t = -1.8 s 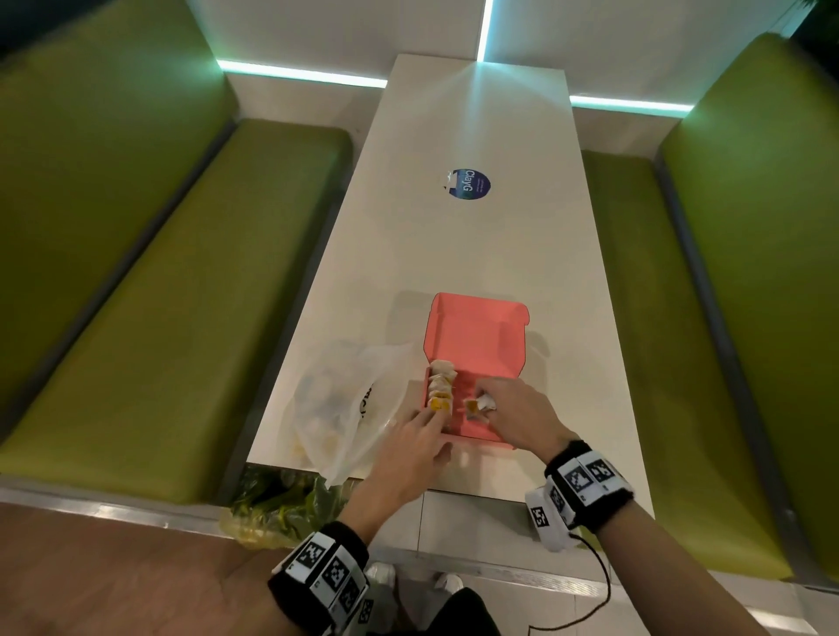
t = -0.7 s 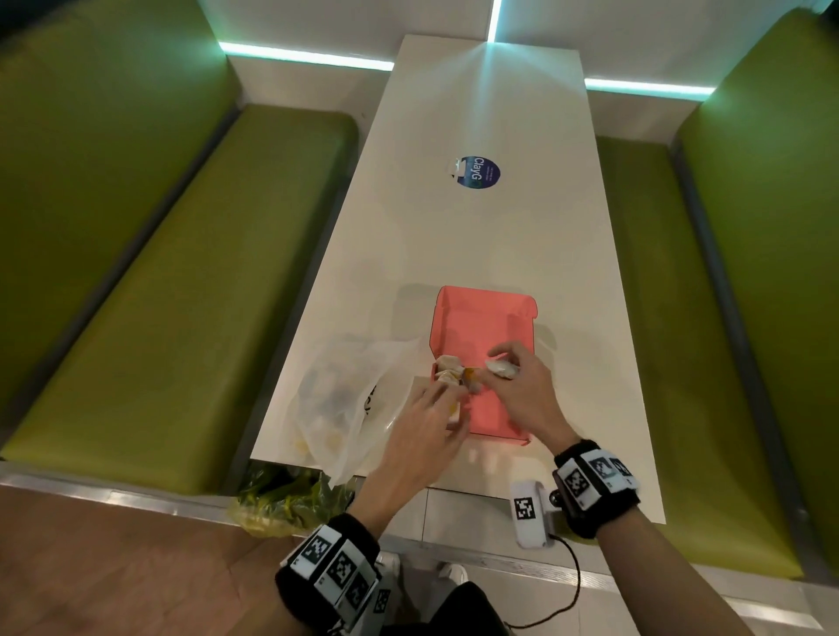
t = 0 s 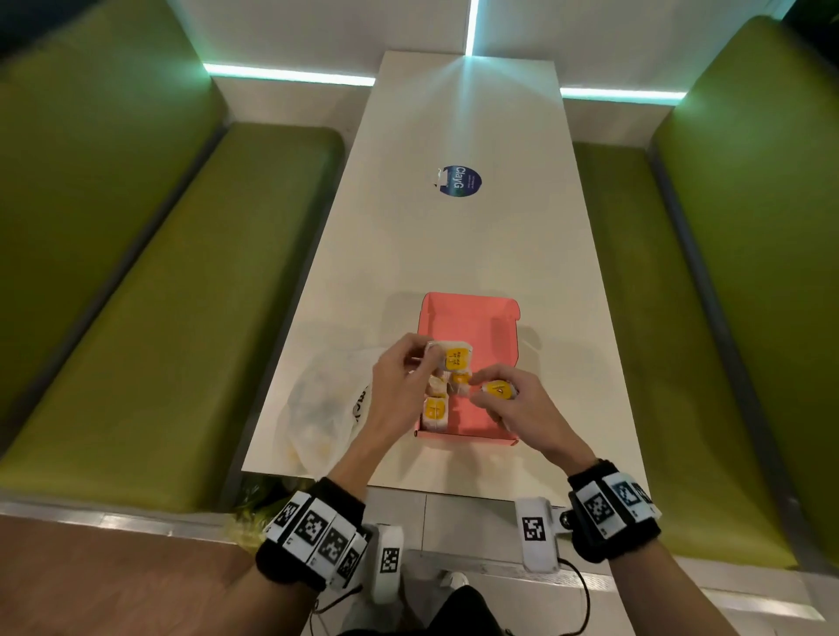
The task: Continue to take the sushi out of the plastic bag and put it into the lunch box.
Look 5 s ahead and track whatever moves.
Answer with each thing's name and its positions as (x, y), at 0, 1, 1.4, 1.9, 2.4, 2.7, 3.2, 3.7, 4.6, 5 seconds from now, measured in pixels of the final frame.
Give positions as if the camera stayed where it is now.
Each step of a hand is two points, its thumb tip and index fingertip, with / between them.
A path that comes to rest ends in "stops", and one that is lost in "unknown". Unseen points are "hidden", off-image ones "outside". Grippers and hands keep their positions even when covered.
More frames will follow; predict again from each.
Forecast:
white sushi piece with yellow top: (455, 358) (462, 389) (457, 392) (459, 386) (459, 385) (457, 390) (458, 387) hidden hidden hidden
white sushi piece with yellow top: (498, 389) (492, 370) (485, 376) (486, 376) (483, 392) (473, 381) (478, 379) (483, 375) (460, 389) (456, 392)
left hand: (434, 346)/(440, 352) (460, 388)/(458, 385) (457, 384)/(454, 389) (456, 378)/(457, 392) (462, 437)/(464, 416) (475, 449)/(471, 430) (474, 451)/(471, 430) (484, 395)/(485, 360) (443, 377)/(455, 374) (443, 375)/(454, 370)
right hand: (473, 395)/(473, 388) (467, 365)/(466, 372) (454, 378)/(462, 385) (457, 378)/(466, 384) (475, 395)/(471, 398) (464, 377)/(465, 378) (463, 372)/(472, 372) (494, 340)/(463, 361) (494, 356)/(488, 349) (454, 380)/(455, 374)

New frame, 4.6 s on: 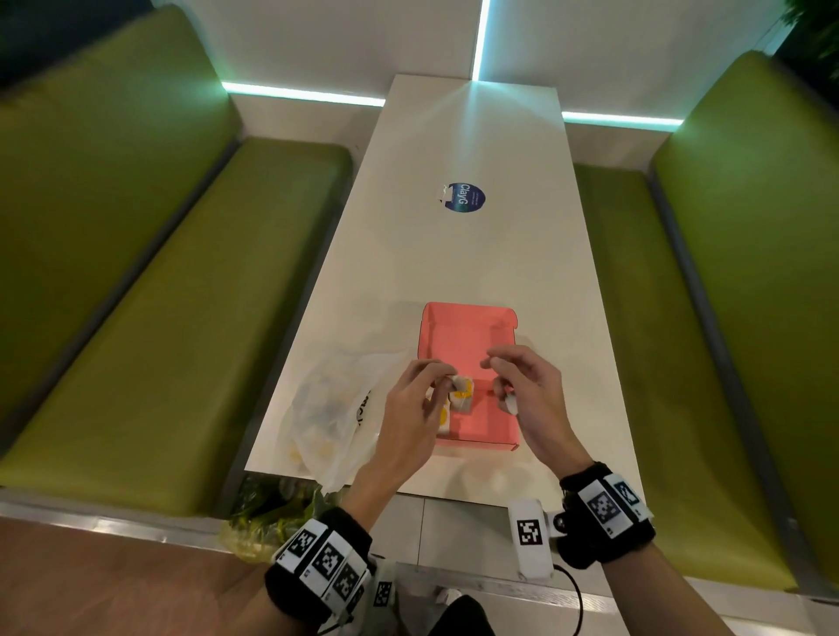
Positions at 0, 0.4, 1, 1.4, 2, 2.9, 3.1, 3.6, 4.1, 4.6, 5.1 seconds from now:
white sushi piece with yellow top: (461, 392) (458, 394) (460, 381) (460, 381) (466, 385) (474, 373) (473, 369) (469, 364) (475, 359) (467, 364) (465, 400)
white sushi piece with yellow top: (510, 403) hidden hidden hidden hidden hidden (499, 414) (490, 414) (493, 404) (495, 409) hidden
left hand: (445, 380)/(457, 378) (446, 378)/(457, 372) (449, 374)/(452, 369) (447, 375)/(441, 375) (442, 374)/(453, 371) (454, 396)/(453, 393) (451, 396)/(453, 395) (447, 393)/(452, 374) (459, 388)/(466, 385) (454, 371)/(456, 362) (469, 408)/(461, 415)
right hand: (495, 362)/(489, 354) (456, 383)/(457, 378) (458, 387)/(460, 377) (465, 376)/(459, 378) (473, 380)/(465, 383) (482, 370)/(482, 383) (481, 365)/(481, 378) (479, 362)/(472, 367) (487, 354)/(479, 359) (477, 365)/(475, 368) (473, 397)/(473, 396)

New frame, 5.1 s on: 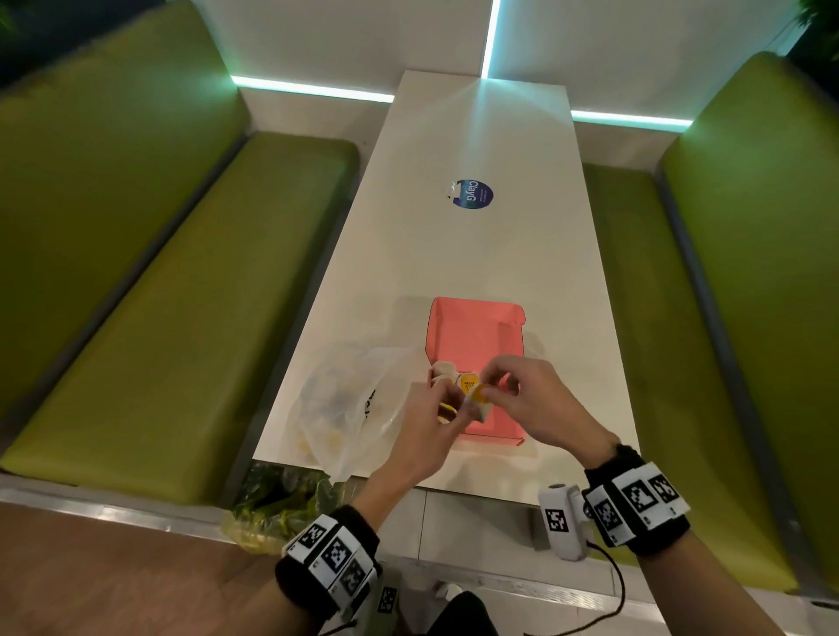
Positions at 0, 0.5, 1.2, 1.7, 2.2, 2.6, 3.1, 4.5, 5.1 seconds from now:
white sushi piece with yellow top: hidden hidden hidden (501, 379) (480, 364) (470, 370) stops
left hand: (477, 401)/(469, 408) (473, 445)/(470, 425) (479, 449)/(471, 429) (490, 392)/(483, 385) (476, 365)/(477, 371) (465, 367)/(474, 347) (461, 379)/(461, 375) (450, 371)/(456, 364) (455, 380)/(455, 370)
right hand: (481, 391)/(482, 389) (472, 407)/(469, 406) (467, 372)/(469, 367) (519, 340)/(498, 336) (488, 373)/(480, 373) (490, 376)/(485, 378) (482, 377)/(476, 381) (474, 398)/(471, 394) (477, 411)/(458, 392)

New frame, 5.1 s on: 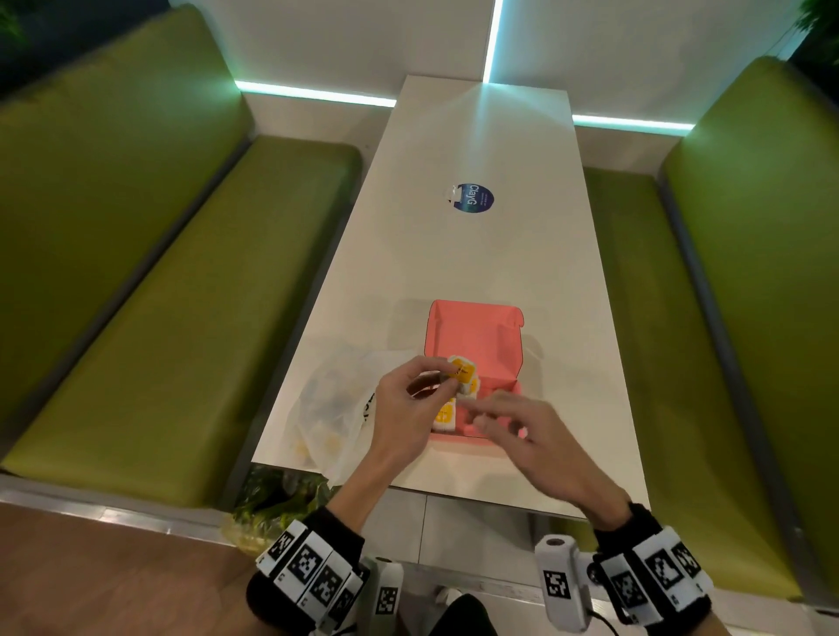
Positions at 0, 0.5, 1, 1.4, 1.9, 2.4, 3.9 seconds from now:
white sushi piece with yellow top: (463, 376) (473, 397) (464, 394) stops
left hand: (453, 383)/(453, 374) (473, 408)/(465, 395) (463, 449)/(460, 433) (462, 451)/(460, 439) (462, 452)/(461, 440) (412, 414)/(405, 399) (342, 402)/(339, 406)
right hand: (474, 415)/(455, 396) (482, 390)/(482, 392) (473, 406)/(472, 409) (467, 379)/(467, 382) (468, 405)/(464, 400) (466, 402)/(460, 394) (339, 412)/(356, 411)

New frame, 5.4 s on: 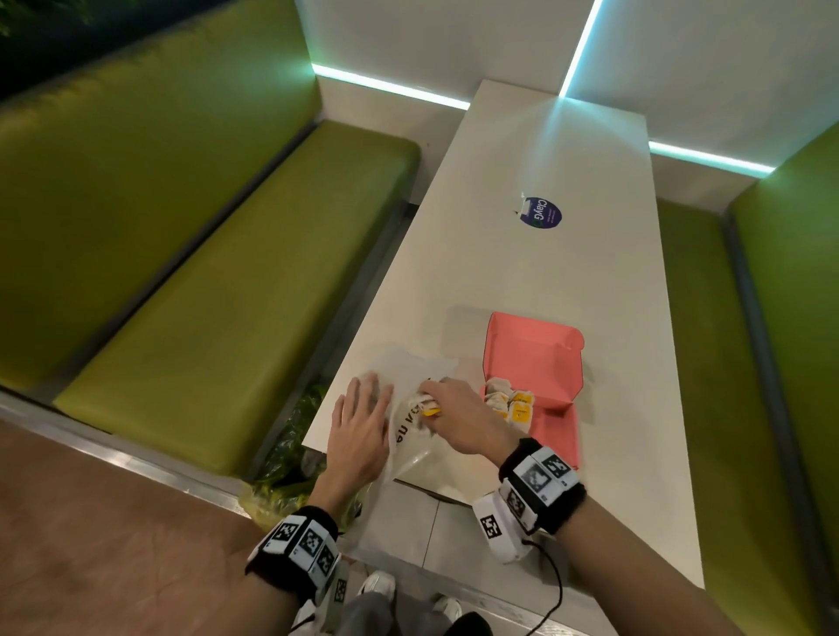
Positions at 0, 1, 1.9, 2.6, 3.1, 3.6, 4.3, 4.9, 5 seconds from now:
white sushi piece with yellow top: (430, 409) (543, 405) (544, 392) (518, 396) (533, 390) (536, 395) (538, 380) (529, 371) (526, 368)
handful of white and yellow sushi pieces: (423, 404) (565, 419) (580, 409) (640, 400) (595, 416) (602, 415) (585, 455) (578, 463) (604, 450)
translucent plastic bag: (400, 417) (427, 408) stops
left hand: (392, 417)/(387, 384) (549, 408)/(548, 403) (535, 384)/(528, 388) (505, 391)/(525, 392) (530, 382)/(537, 382) (534, 399)/(542, 402) (533, 393)/(533, 381) (524, 383)/(523, 372) (520, 382)/(520, 370)
right hand: (420, 416)/(416, 398) (571, 386)/(558, 397) (552, 400)/(551, 397) (609, 369)/(605, 388) (558, 409)/(561, 392) (562, 405)/(562, 407) (550, 427)/(542, 419) (537, 452)/(534, 401) (567, 438)/(556, 406)

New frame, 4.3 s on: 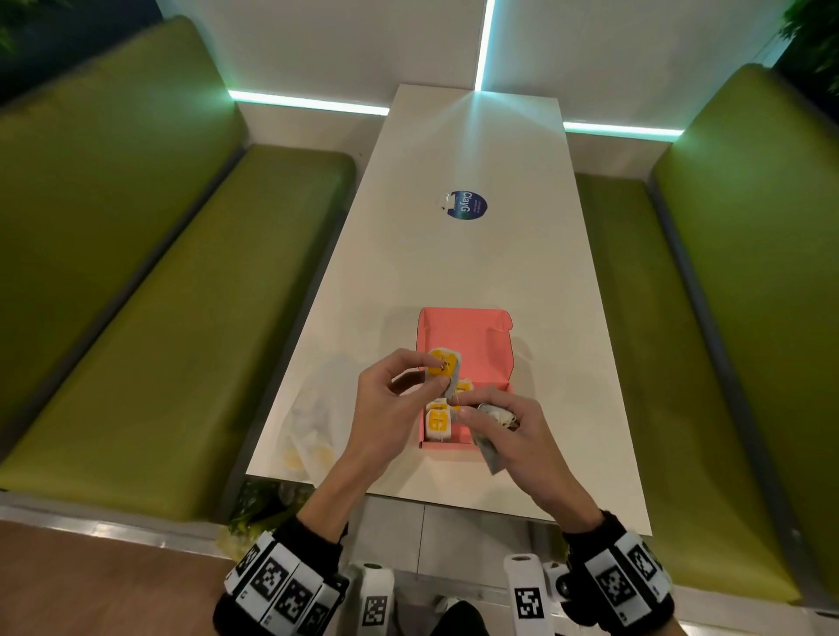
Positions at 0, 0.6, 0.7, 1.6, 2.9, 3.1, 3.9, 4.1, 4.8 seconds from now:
white sushi piece with yellow top: (444, 367) (437, 360) (434, 357) (477, 380) (459, 412) (459, 413) hidden hidden hidden
handful of white and yellow sushi pieces: (496, 430) (487, 439) (507, 423) (505, 354) (473, 397) (473, 399) (519, 403) (523, 398) (505, 402)
left hand: (442, 380)/(440, 368) (434, 372)/(432, 362) (430, 371)/(428, 360) (472, 386)/(472, 392) (460, 454)/(459, 433) (463, 465)/(460, 439) (472, 443)/(470, 426) (494, 399)/(487, 370) (483, 355)/(485, 370)
right hand: (461, 410)/(452, 403) (449, 437)/(441, 388) (472, 417)/(459, 389) (473, 361)/(481, 367) (465, 397)/(461, 395) (465, 397)/(462, 389) (498, 382)/(496, 392) (505, 369)/(500, 380) (502, 368)/(488, 381)

